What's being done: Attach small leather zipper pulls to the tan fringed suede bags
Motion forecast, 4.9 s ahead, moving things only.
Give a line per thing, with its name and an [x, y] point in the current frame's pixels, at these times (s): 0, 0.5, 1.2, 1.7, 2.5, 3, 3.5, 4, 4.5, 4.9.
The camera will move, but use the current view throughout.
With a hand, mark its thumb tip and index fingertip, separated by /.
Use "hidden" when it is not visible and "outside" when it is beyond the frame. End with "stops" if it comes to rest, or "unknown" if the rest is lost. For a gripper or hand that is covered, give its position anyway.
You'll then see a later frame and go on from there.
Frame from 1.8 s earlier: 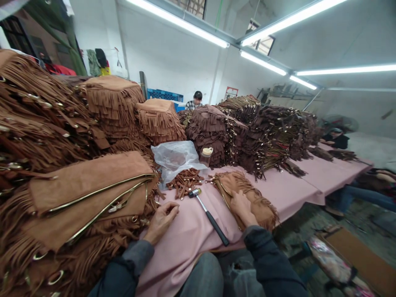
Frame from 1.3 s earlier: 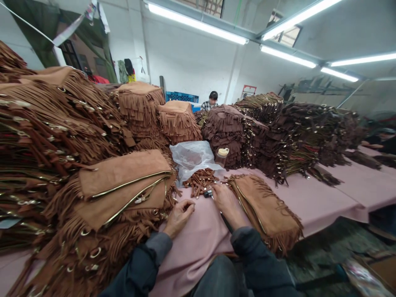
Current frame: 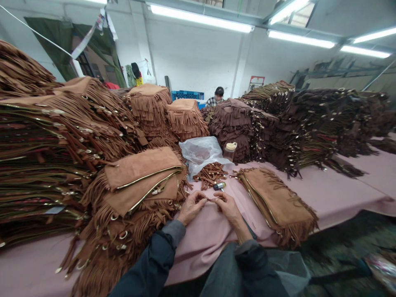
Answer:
tan fringed suede bag: [142, 167] [142, 167] [142, 171] [185, 217] [187, 243] [188, 244] [188, 245] [189, 241] stops
small leather zipper pull: [210, 200] [213, 204] [212, 208] [220, 203] [225, 197] [221, 196] [214, 196] [211, 194] [207, 193] [210, 202]
left hand: [207, 200]/[207, 200] [206, 202]/[204, 206] [143, 185]/[140, 189] [206, 229]/[202, 228] [210, 203]/[209, 202] [213, 203]/[212, 198] [214, 206]/[213, 201] [212, 202]/[213, 201] [211, 200]/[211, 199] [211, 204]/[211, 204]
right hand: [216, 200]/[214, 196] [211, 198]/[210, 202] [213, 199]/[211, 205] [218, 196]/[215, 201] [222, 194]/[219, 196] [219, 195]/[216, 196] [214, 198]/[212, 199] [217, 200]/[211, 196] [214, 199]/[212, 201] [222, 197]/[219, 196]

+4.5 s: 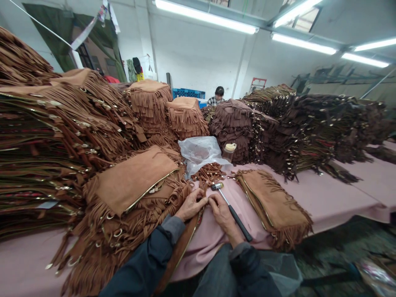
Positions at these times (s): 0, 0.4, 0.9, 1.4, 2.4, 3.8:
tan fringed suede bag: [183, 239] [186, 241] [184, 245] [183, 247] [186, 241] [280, 222]
small leather zipper pull: [204, 193] [207, 203] [207, 203] [207, 205] [197, 201] hidden
left hand: [208, 200]/[208, 199] [208, 204]/[208, 204] [208, 204]/[208, 205] [208, 205]/[208, 206] [206, 205]/[204, 203] [199, 206]/[200, 205]
right hand: [211, 199]/[209, 201] [219, 197]/[217, 196] [229, 207]/[228, 210] [229, 216]/[225, 206] [199, 225]/[198, 221] [315, 184]/[300, 174]

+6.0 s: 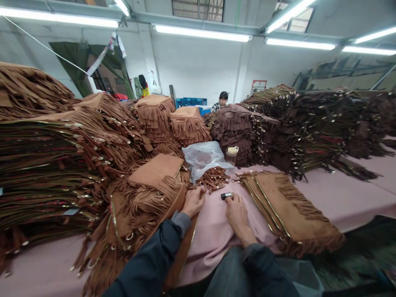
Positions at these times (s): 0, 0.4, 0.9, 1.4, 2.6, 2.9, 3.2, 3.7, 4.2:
small leather zipper pull: hidden [208, 188] [207, 193] [208, 196] [219, 195] [220, 195] [219, 195] [219, 195] [215, 196]
left hand: [203, 197]/[205, 194] [203, 199]/[203, 199] [206, 199]/[208, 200] [208, 203]/[211, 201] [206, 202]/[207, 199] [208, 202]/[208, 201] [207, 202]/[208, 201] [207, 201]/[208, 197] [208, 203]/[208, 201]
right hand: [230, 202]/[226, 200] [211, 193]/[208, 192] [211, 199]/[211, 197] [209, 201]/[209, 203] [215, 196]/[215, 196] [216, 195]/[217, 195] [215, 196]/[215, 195] [214, 196]/[215, 195] [211, 197]/[212, 197]

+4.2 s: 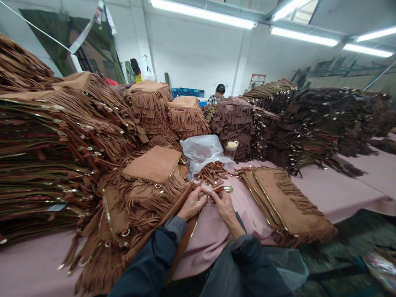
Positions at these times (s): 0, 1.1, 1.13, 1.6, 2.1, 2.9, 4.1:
small mallet with black handle: [237, 214] [237, 214] [237, 214] [235, 213] [238, 212] [225, 210] hidden
tan fringed suede bag: [184, 233] [184, 232] [184, 232] [184, 229] [183, 230] [182, 228] [234, 235]
small leather zipper pull: [215, 191] [205, 195] [206, 195] [209, 200] [208, 199] [207, 198] [205, 187]
left hand: [208, 198]/[208, 195] [210, 200]/[209, 199] [211, 200]/[209, 200] [213, 202]/[211, 204] [212, 201]/[211, 201] [211, 200]/[210, 201] [211, 191]/[213, 188]
right hand: [212, 192]/[212, 192] [212, 195]/[212, 193] [213, 195]/[213, 193] [223, 198]/[223, 196] [235, 205]/[235, 208] [225, 207]/[221, 199] [247, 207]/[244, 192]

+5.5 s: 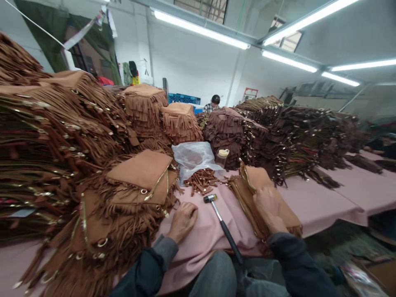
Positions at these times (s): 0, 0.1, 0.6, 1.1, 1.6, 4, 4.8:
tan fringed suede bag: [141, 169] [141, 169] [141, 169] [141, 169] [141, 169] [158, 235] [167, 242]
small leather zipper pull: hidden hidden [208, 189] [195, 200] [194, 207] hidden [206, 215]
left hand: [195, 213]/[197, 214] [194, 214]/[197, 216] [195, 215]/[198, 217] [194, 208]/[196, 201] [193, 209]/[197, 204] [209, 211]/[209, 211] [198, 214]/[199, 212]
right hand: [258, 195]/[258, 196] [252, 201]/[253, 203] [211, 189]/[209, 188] [198, 203]/[197, 199] [199, 210]/[196, 205] unknown

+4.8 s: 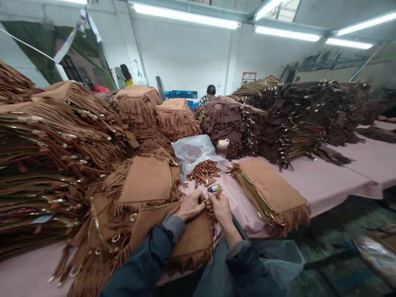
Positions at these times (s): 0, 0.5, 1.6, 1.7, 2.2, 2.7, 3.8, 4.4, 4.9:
small leather zipper pull: [210, 204] [214, 196] [214, 196] [214, 196] [216, 195] [214, 195] [199, 197] [203, 200] [204, 200]
right hand: [210, 192]/[210, 197] [213, 191]/[210, 197] [211, 193]/[209, 199] [211, 193]/[209, 199] [212, 193]/[210, 198] [210, 193]/[209, 199] [205, 196]/[205, 198] [216, 195]/[214, 194] [225, 204]/[225, 206]

